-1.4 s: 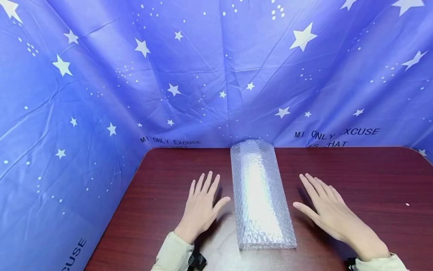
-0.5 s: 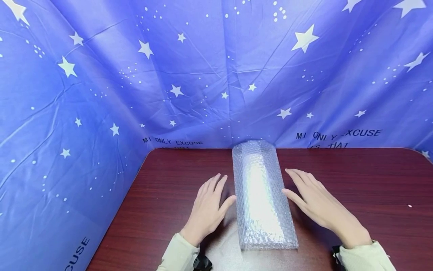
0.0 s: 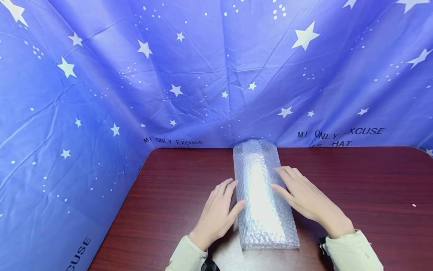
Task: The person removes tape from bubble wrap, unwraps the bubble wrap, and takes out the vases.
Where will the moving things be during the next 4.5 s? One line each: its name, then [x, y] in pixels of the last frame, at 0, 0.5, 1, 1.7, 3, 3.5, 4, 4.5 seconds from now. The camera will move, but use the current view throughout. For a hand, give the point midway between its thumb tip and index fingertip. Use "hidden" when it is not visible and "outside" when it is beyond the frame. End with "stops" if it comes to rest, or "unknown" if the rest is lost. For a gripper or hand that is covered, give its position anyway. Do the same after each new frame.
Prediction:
right hand: [279, 178] [273, 181] [272, 183] [272, 185] [270, 185] [270, 184] [266, 186] [255, 187]

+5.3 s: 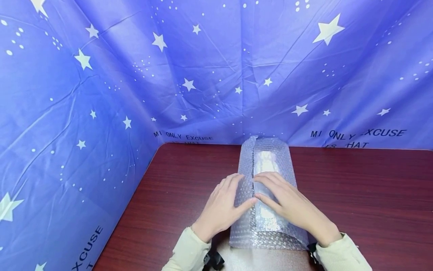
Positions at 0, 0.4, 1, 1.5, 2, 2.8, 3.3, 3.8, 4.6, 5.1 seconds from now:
left hand: [255, 186] [251, 185] [247, 185] [247, 185] [246, 185] [243, 186] [238, 185] [230, 184] [217, 188] [214, 188]
right hand: [260, 188] [258, 191] [257, 201] [258, 202] [263, 201] [272, 194] [283, 194] [289, 193] [304, 193] [317, 189]

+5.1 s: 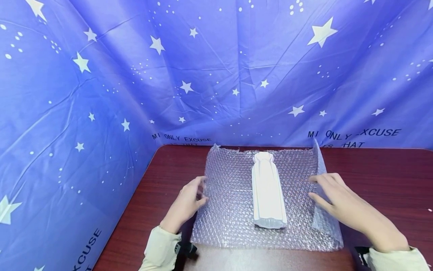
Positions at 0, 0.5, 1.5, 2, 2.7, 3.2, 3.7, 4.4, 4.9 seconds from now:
clear bubble wrap sheet: [266, 198] [269, 198] [276, 198] [281, 198] stops
left hand: [213, 189] [211, 191] [207, 191] [203, 185] [216, 181] [235, 181] [250, 182] [258, 183] [264, 187]
right hand: [315, 188] [328, 196] [346, 198] [348, 192] [329, 183] [309, 180] [297, 183] [286, 179] [280, 182]

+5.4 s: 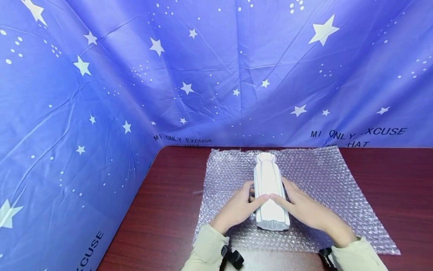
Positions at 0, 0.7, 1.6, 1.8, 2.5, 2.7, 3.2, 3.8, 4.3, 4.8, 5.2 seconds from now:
white ribbed vase: [270, 192] [270, 191] [269, 186] [268, 183] [266, 177] [265, 176] [266, 174] [266, 171] [264, 172] [256, 168] [244, 167]
left hand: [269, 188] [269, 189] [267, 187] [265, 184] [263, 179] [263, 179] [264, 180] [263, 178] [263, 178] [254, 174] [242, 174]
right hand: [282, 183] [281, 183] [284, 181] [283, 180] [280, 178] [281, 178] [280, 179] [281, 179] [280, 179] [270, 175] [257, 173]

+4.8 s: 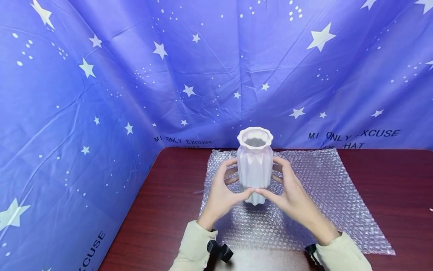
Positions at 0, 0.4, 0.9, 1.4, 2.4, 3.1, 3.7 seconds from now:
white ribbed vase: [255, 168] [243, 167] [229, 164] [217, 163] [196, 160] [190, 161] [188, 163]
left hand: [253, 174] [242, 174] [227, 171] [215, 169] [194, 166] [188, 167] [186, 169]
right hand: [269, 175] [256, 173] [242, 170] [229, 167] [207, 163] [200, 163] [198, 165]

